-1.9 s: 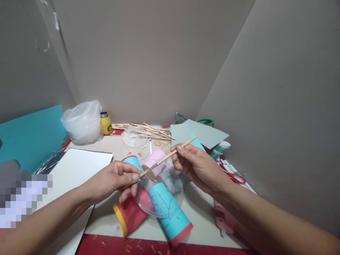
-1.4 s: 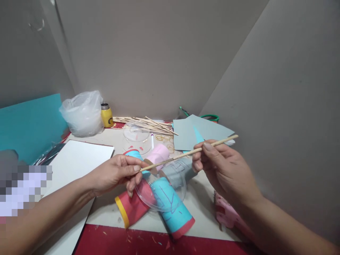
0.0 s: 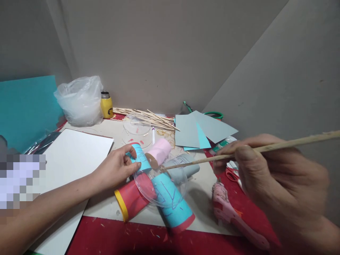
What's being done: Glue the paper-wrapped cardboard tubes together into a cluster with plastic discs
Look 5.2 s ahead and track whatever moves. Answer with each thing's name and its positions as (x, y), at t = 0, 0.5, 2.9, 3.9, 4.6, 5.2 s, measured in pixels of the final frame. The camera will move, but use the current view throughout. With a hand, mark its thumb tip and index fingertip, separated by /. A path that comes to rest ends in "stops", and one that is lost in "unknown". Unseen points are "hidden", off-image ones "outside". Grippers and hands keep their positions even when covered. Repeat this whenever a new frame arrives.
long wooden skewer: (250, 151) (223, 131) (214, 217) (239, 219) (220, 186) (211, 169)
clear plastic disc: (160, 180) (162, 179) (155, 169) (151, 170) (154, 163) (159, 172)
left hand: (141, 165)/(137, 161) (146, 171)/(142, 158) (152, 170)/(157, 160) (154, 167)/(154, 160) (143, 153)/(145, 150) (152, 164)/(154, 159)
right hand: (236, 147)/(225, 156) (210, 124)/(214, 142) (195, 207)/(186, 209) (201, 192)/(187, 199) unknown

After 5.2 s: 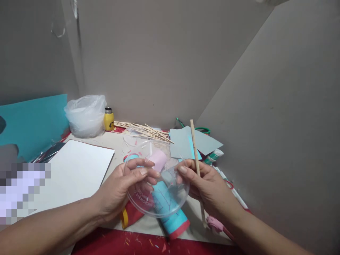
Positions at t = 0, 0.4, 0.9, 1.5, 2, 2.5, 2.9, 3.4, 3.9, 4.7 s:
long wooden skewer: (198, 174) (195, 169) (196, 178) (179, 195) (190, 201) (194, 204) (177, 193) (173, 189) (166, 187) (139, 213)
clear plastic disc: (158, 178) (155, 177) (143, 154) (141, 150) (140, 151) (139, 156) (140, 152) (155, 170) (158, 186) (150, 163)
left hand: (153, 168)/(154, 166) (151, 169)/(152, 167) (137, 153)/(140, 144) (135, 159)/(144, 150) (135, 166)/(149, 151) (135, 169)/(150, 152) (138, 164)/(148, 151) (144, 178)/(160, 164) (145, 199)/(163, 178) (146, 171)/(155, 160)
right hand: (177, 164)/(177, 171) (176, 164)/(176, 173) (190, 172)/(172, 174) (174, 190)/(153, 172) (170, 183)/(147, 181) (168, 180)/(146, 179) (165, 186)/(149, 172) (167, 187)/(152, 182) (161, 184)/(141, 186) (171, 203)/(168, 165)

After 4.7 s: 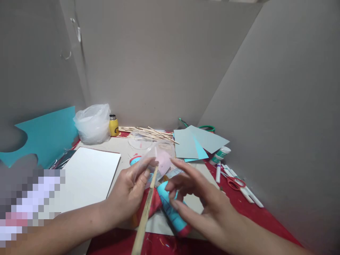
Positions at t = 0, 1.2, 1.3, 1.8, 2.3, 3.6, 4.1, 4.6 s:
long wooden skewer: (147, 209) (204, 184) (216, 173) (239, 152) (186, 159) (261, 181) (261, 174) (216, 146)
clear plastic disc: (154, 163) (161, 177) (164, 172) (209, 156) (173, 170) (212, 181) (213, 183) (185, 163)
cluster of paper-wrapped cardboard tubes: (158, 186) (158, 186) (158, 186) (158, 186) (158, 186) (178, 177) (179, 176) (175, 178)
left hand: (150, 170)/(159, 160) (162, 171)/(163, 163) (162, 172)/(164, 161) (140, 168)/(131, 178) (144, 184)/(138, 193) (158, 186)/(158, 185) (161, 183)/(161, 180) (141, 173)/(136, 175)
right hand: (175, 199)/(169, 164) (175, 180)/(166, 180) (179, 172)/(173, 174) (222, 148)/(217, 156) (177, 159)/(180, 172) (231, 173)/(223, 175) (231, 170)/(225, 178) (197, 151)/(198, 162)

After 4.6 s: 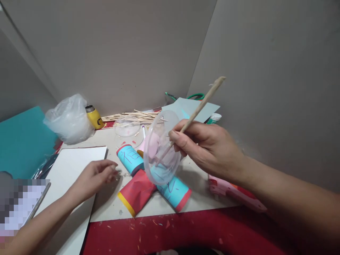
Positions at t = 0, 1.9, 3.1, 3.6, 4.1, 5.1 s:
long wooden skewer: (189, 123) (276, 120) (279, 132) (259, 169) (245, 194) (209, 192)
clear plastic disc: (164, 147) (157, 173) (129, 155) (99, 152) stops
cluster of paper-wrapped cardboard tubes: (151, 173) (151, 173) (151, 173) (151, 173) (151, 173) (148, 164)
left hand: (122, 167)/(121, 168) (151, 161)/(146, 155) (116, 146)/(115, 136) (82, 163)/(75, 157) (119, 173)/(120, 171) (134, 174)/(136, 171)
right hand: (169, 134)/(172, 145) (306, 69)/(291, 115) (246, 134)/(230, 126) unknown

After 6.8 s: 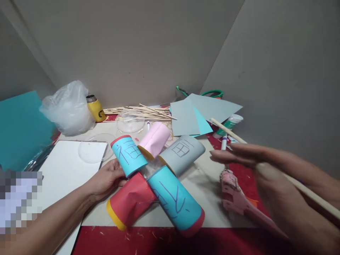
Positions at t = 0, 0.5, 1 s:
long wooden skewer: (282, 174) (339, 152) (251, 169)
cluster of paper-wrapped cardboard tubes: (152, 170) (136, 138) (120, 108)
right hand: (241, 157)/(219, 150) (300, 134)/(263, 138) (231, 140)/(213, 142)

